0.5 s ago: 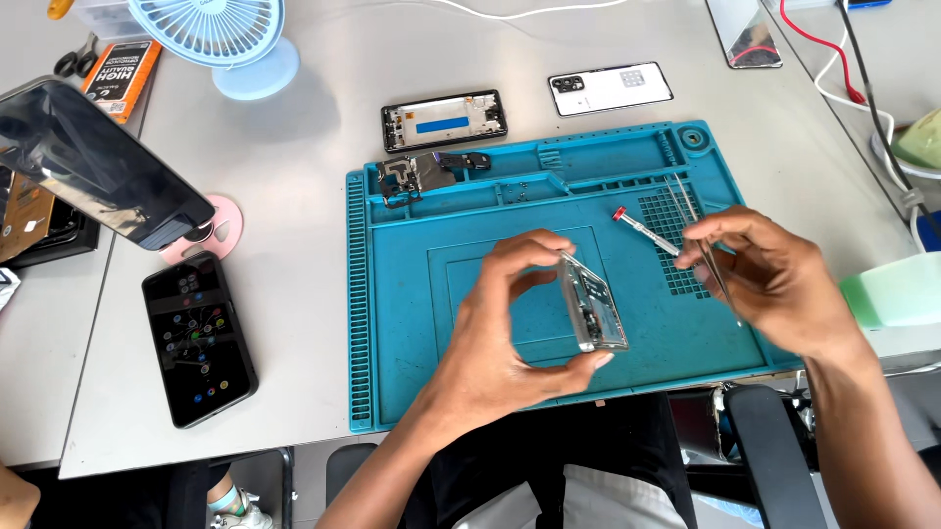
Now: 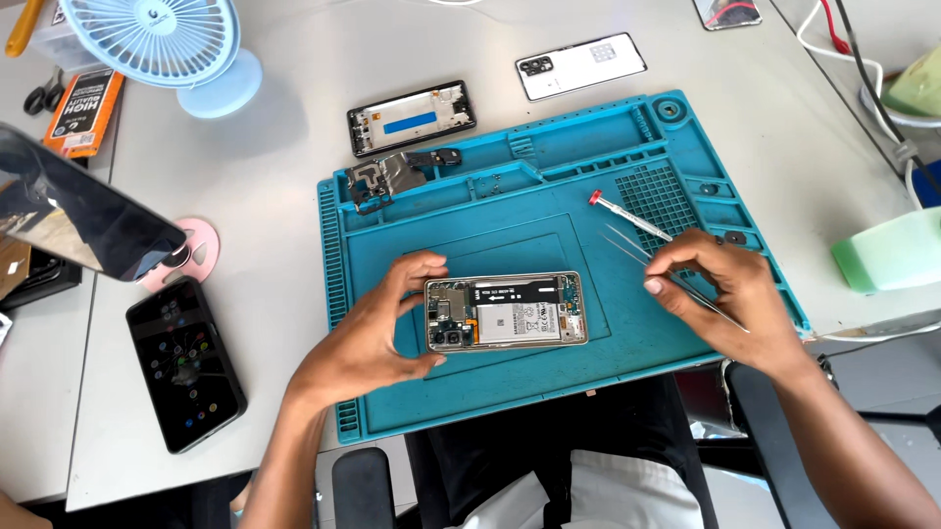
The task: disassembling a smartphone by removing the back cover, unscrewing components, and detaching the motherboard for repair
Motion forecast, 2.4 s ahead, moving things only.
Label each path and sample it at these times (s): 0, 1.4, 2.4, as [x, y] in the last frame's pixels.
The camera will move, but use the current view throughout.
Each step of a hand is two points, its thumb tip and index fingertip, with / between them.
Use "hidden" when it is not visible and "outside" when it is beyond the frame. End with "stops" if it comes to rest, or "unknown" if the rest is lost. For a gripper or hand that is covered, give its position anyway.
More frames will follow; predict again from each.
opened smartphone with exposed battery: [506, 312] [501, 328] [400, 397]
metal tweezers: [675, 279] [705, 251] [581, 326]
left hand: [443, 363]/[446, 265] [482, 333]/[501, 234] [442, 386]/[435, 345]
right hand: [649, 283]/[649, 272] [655, 269]/[646, 261] [533, 345]/[517, 341]

